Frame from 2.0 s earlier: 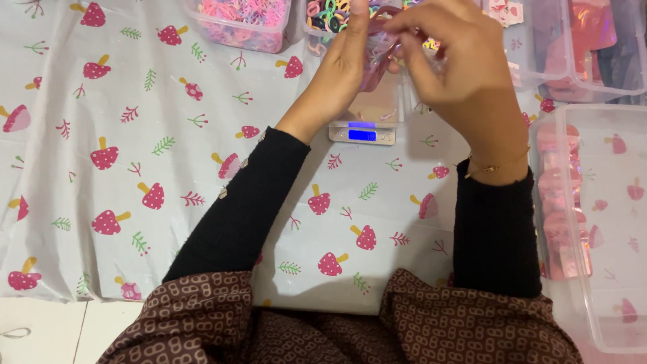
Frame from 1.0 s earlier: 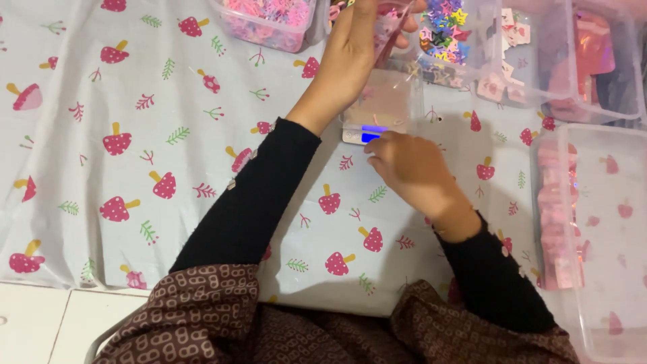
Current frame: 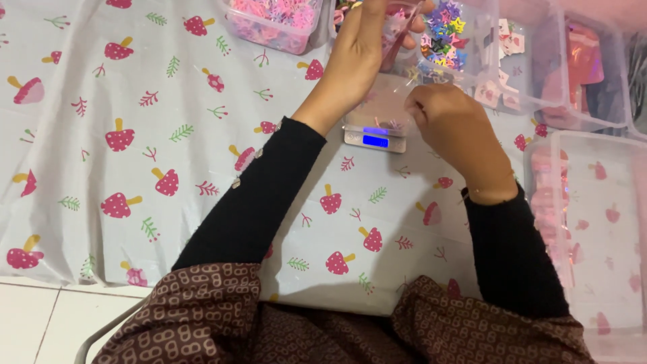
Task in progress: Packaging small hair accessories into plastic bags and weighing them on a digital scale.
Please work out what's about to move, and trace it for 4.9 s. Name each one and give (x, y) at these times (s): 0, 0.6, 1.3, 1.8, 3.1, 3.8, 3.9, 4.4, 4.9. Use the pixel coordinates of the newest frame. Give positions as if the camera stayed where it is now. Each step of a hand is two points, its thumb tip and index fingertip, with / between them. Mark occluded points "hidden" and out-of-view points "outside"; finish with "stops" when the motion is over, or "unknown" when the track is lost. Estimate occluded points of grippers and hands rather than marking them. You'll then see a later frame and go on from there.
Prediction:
pink holographic zip pouch with hair ties: (396, 30) (395, 29) (393, 26) (394, 28) (406, 46) (406, 48) (410, 52) (410, 51) (388, 28)
left hand: outside/(430, 4) outside outside outside (389, 7)/(432, 41) (391, 11)/(422, 55) (398, 15)/(426, 58) (396, 10)/(425, 57) outside
right hand: (416, 108)/(415, 111) (376, 127)/(371, 114) (384, 105)/(369, 103) (390, 106)/(381, 102) (423, 10)/outside (401, 77)/(405, 41) (404, 82)/(406, 55) (405, 74)/(415, 46) (441, 62)/(434, 50)

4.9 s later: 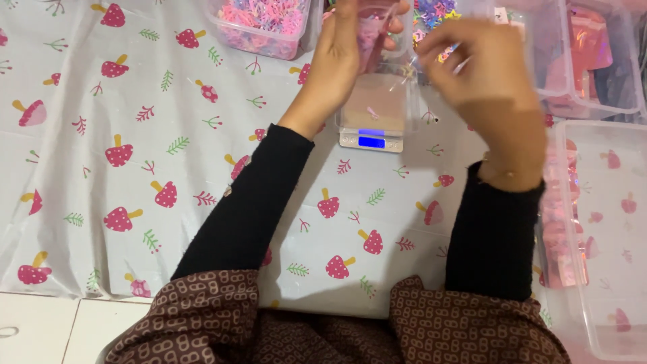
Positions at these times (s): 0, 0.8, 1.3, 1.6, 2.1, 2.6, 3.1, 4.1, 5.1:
pink holographic zip pouch with hair ties: (371, 33) (366, 35) (390, 46) (403, 50) (390, 129) (386, 138) (398, 138) (396, 146) (399, 148)
left hand: (348, 1)/(402, 1) outside/(399, 1) (363, 12)/(420, 29) (386, 24)/(440, 33) (361, 95)/(419, 120) (403, 143)/(406, 127) (385, 132)/(405, 119) (390, 131)/(396, 123) (394, 133)/(400, 124)
right hand: (428, 62)/(421, 50) (402, 90)/(395, 85) (424, 17)/(414, 6) (400, 82)/(402, 63) (380, 150)/(407, 123) (393, 141)/(402, 140) (409, 139)/(432, 120) (408, 138)/(442, 125) (412, 139)/(447, 134)

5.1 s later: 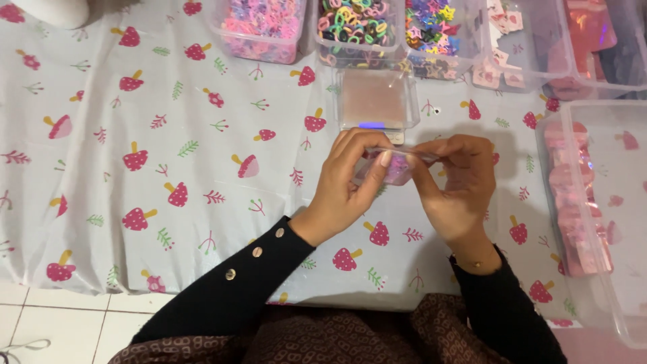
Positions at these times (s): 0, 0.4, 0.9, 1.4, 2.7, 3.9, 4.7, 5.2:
pink holographic zip pouch with hair ties: (395, 167) (394, 165) (399, 160) (423, 161) (628, 268) hidden hidden hidden
empty pink holographic zip pouch: (591, 26) (591, 26) (591, 26) (591, 26) (591, 26) (591, 26) (625, 6) outside
left hand: (387, 154)/(393, 145) (396, 158)/(399, 151) (394, 157)/(399, 151) (402, 159)/(410, 147) (388, 146)/(390, 138) (383, 149)/(387, 137) (390, 147)/(396, 137) (533, 94)/(539, 41)
right hand: (409, 156)/(444, 150) (403, 158)/(443, 135) (410, 155)/(446, 132) (434, 160)/(436, 149) (640, 261)/(640, 252) (624, 57)/(624, 51) (627, 44)/(628, 40) outside

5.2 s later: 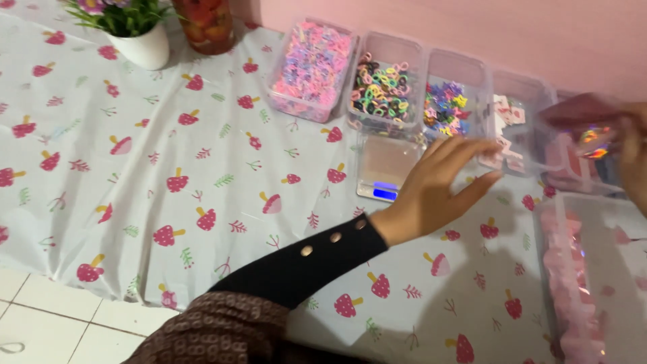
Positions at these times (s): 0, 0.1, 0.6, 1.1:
empty pink holographic zip pouch: (584, 119) (559, 155) (525, 170) (505, 176)
left hand: (496, 179)/(499, 144) (533, 190)/(537, 122) (513, 158)/(509, 159) (515, 125)/(528, 186)
right hand: (627, 121)/(617, 109) (599, 151)/(578, 127) (541, 171)/(547, 152) (519, 168)/(521, 155)

